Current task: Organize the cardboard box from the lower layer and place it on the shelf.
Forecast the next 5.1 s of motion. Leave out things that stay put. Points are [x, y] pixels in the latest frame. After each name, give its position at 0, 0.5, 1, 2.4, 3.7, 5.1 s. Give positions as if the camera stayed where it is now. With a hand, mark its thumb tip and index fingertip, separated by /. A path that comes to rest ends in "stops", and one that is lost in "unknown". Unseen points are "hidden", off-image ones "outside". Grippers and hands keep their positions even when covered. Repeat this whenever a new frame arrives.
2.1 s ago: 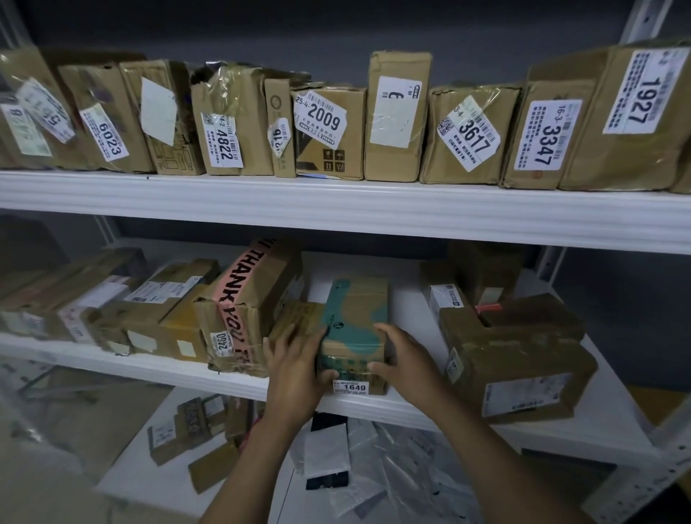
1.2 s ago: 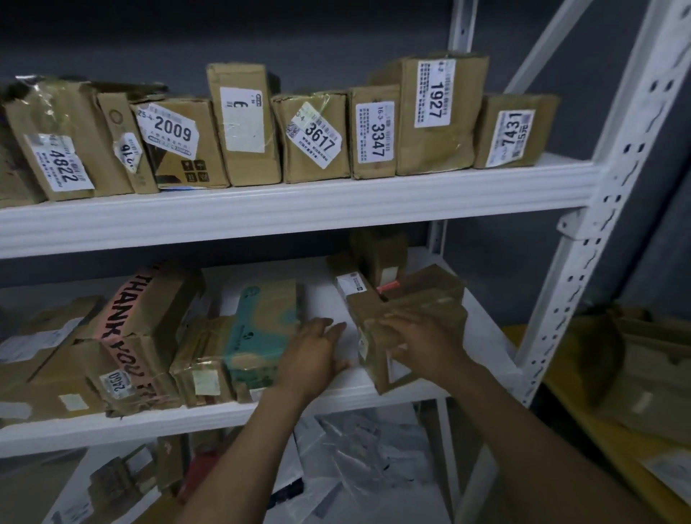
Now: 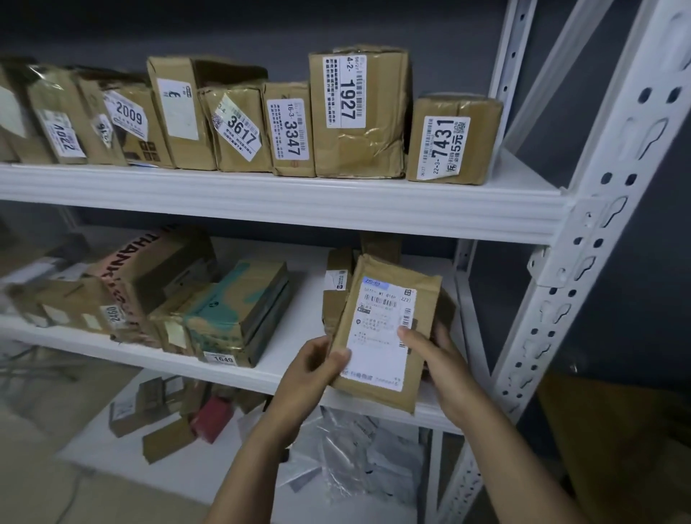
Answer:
taped cardboard box labelled 6095: [384, 331] [345, 326] [332, 340] [276, 322] [283, 309] [283, 309]
long narrow cardboard box labelled 9037: [337, 285] [337, 285] [337, 285] [337, 285] [349, 307] [383, 348]
left hand: [348, 350]/[343, 337] [329, 346]/[319, 320] [301, 346]/[289, 309] [262, 351]/[256, 314] [286, 342]/[276, 288] [379, 365]/[373, 362]
right hand: [395, 331]/[404, 305] [367, 342]/[377, 301] [371, 338]/[351, 336] [278, 341]/[286, 305] [369, 325]/[370, 311] [403, 358]/[395, 325]

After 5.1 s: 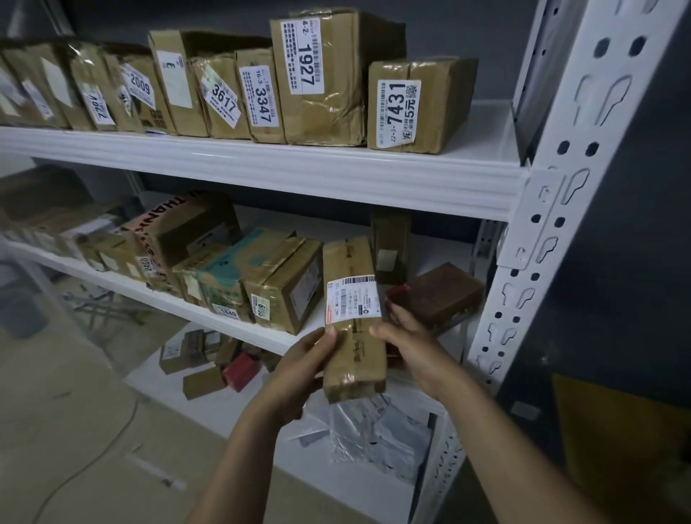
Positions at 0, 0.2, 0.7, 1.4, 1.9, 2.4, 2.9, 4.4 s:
long narrow cardboard box labelled 9037: [352, 316] [345, 326] [337, 331] [303, 275] [306, 288] [315, 289] [316, 287] [333, 289]
dark brown box labelled 3004: [437, 297] [437, 297] [437, 297] [437, 297] [437, 297] [437, 297] [437, 297] [393, 301]
left hand: [339, 329]/[345, 329] [347, 335]/[331, 312] [334, 308]/[315, 269] [283, 291]/[285, 239] [283, 314]/[299, 256] [279, 307]/[296, 268] [285, 306]/[302, 266] [341, 313]/[349, 269]
right hand: [361, 325]/[373, 298] [358, 350]/[369, 307] [343, 331]/[350, 286] [284, 285]/[318, 268] [290, 316]/[322, 278] [307, 326]/[319, 289] [304, 323]/[314, 292] [394, 290]/[400, 290]

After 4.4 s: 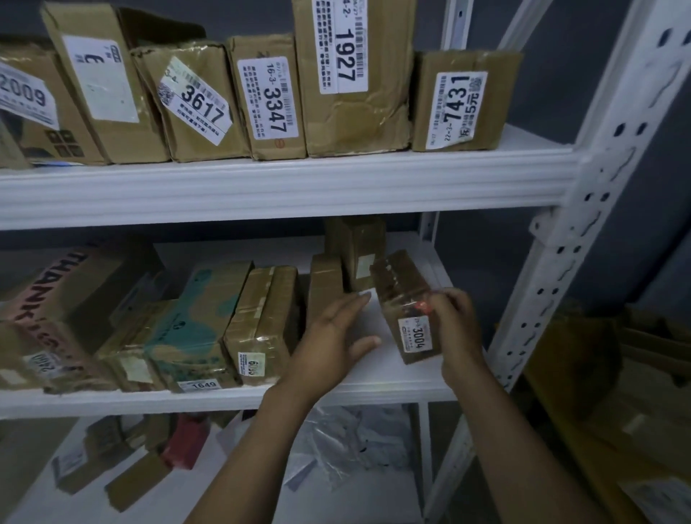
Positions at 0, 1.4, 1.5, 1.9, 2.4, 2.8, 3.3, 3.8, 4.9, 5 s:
dark brown box labelled 3004: [406, 306] outside outside outside outside outside outside outside outside outside
left hand: [379, 337]/[369, 286] outside outside outside outside outside outside outside outside outside
right hand: [427, 296]/[428, 294] outside outside outside outside outside outside outside outside outside

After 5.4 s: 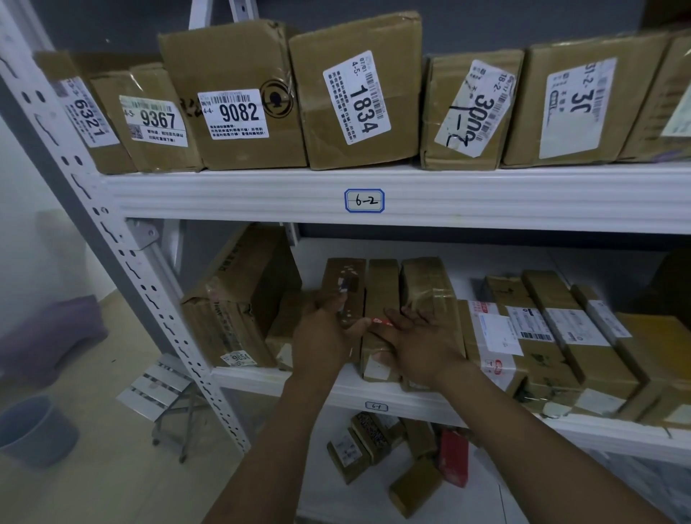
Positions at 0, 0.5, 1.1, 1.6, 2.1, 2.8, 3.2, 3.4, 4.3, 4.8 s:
dark brown box labelled 3004: [342, 303] [345, 320] [340, 316] [340, 316] [340, 316] hidden hidden hidden hidden hidden
left hand: [367, 316]/[345, 295] [377, 326]/[352, 310] [383, 375]/[384, 307] [378, 369]/[391, 318] [521, 378]/[515, 324] outside outside outside outside outside
right hand: [374, 351]/[365, 317] [400, 319]/[408, 304] [396, 352]/[413, 304] [416, 361]/[412, 317] [564, 404]/[560, 373] outside outside outside outside outside

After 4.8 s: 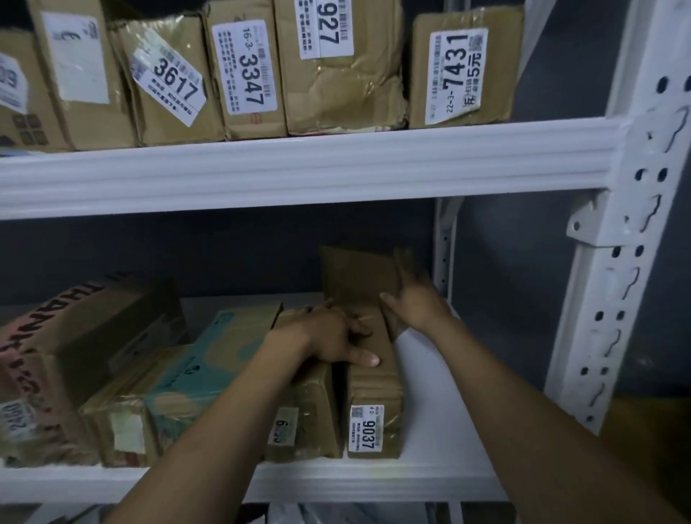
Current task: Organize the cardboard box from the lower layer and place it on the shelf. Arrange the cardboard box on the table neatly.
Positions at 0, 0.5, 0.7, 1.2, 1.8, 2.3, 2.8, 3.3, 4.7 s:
tall cardboard box with small blank sticker: [364, 281] [374, 276] [403, 290] [440, 360] [446, 402] [461, 375] [466, 373] [418, 353] [193, 509]
left hand: [377, 360]/[371, 326] [377, 363]/[371, 328] [376, 360]/[374, 322] [458, 288]/[403, 284] [446, 409]/[417, 337] [381, 390]/[385, 344] [379, 407]/[384, 374] [368, 402]/[377, 370] outside
right hand: [381, 289]/[399, 252] [398, 299]/[406, 282] [417, 318]/[433, 293] [468, 341]/[483, 302] [418, 462]/[479, 334] [455, 379]/[510, 333] [489, 375]/[542, 347] [420, 376]/[438, 315] outside

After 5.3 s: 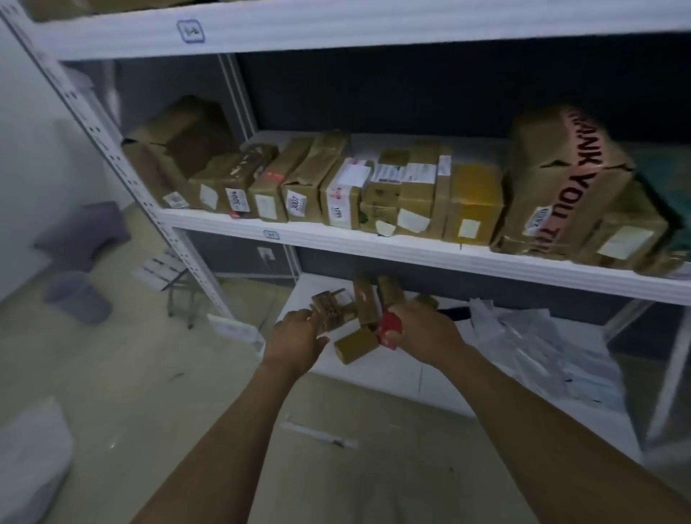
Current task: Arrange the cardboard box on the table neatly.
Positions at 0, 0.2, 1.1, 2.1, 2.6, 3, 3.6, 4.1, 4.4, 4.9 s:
small cardboard box with white label: [306, 322] [306, 322] [306, 322] [307, 338] [315, 339] [302, 340] [298, 341] [283, 339] [272, 340] [270, 340]
left hand: [327, 336]/[320, 315] [292, 323]/[289, 302] [288, 345]/[288, 330] [304, 340]/[299, 329] [304, 348]/[301, 329] [296, 347]/[290, 327] [293, 353]/[289, 335] [275, 354]/[275, 346] [263, 354]/[263, 350] [259, 354]/[254, 345]
right hand: [385, 333]/[389, 312] [343, 315]/[348, 299] [312, 333]/[319, 321] [299, 352]/[311, 331] [326, 337]/[325, 338] [308, 341]/[318, 330] [291, 356]/[303, 339] [281, 354]/[281, 334] [270, 356]/[270, 334] [269, 357]/[273, 333]

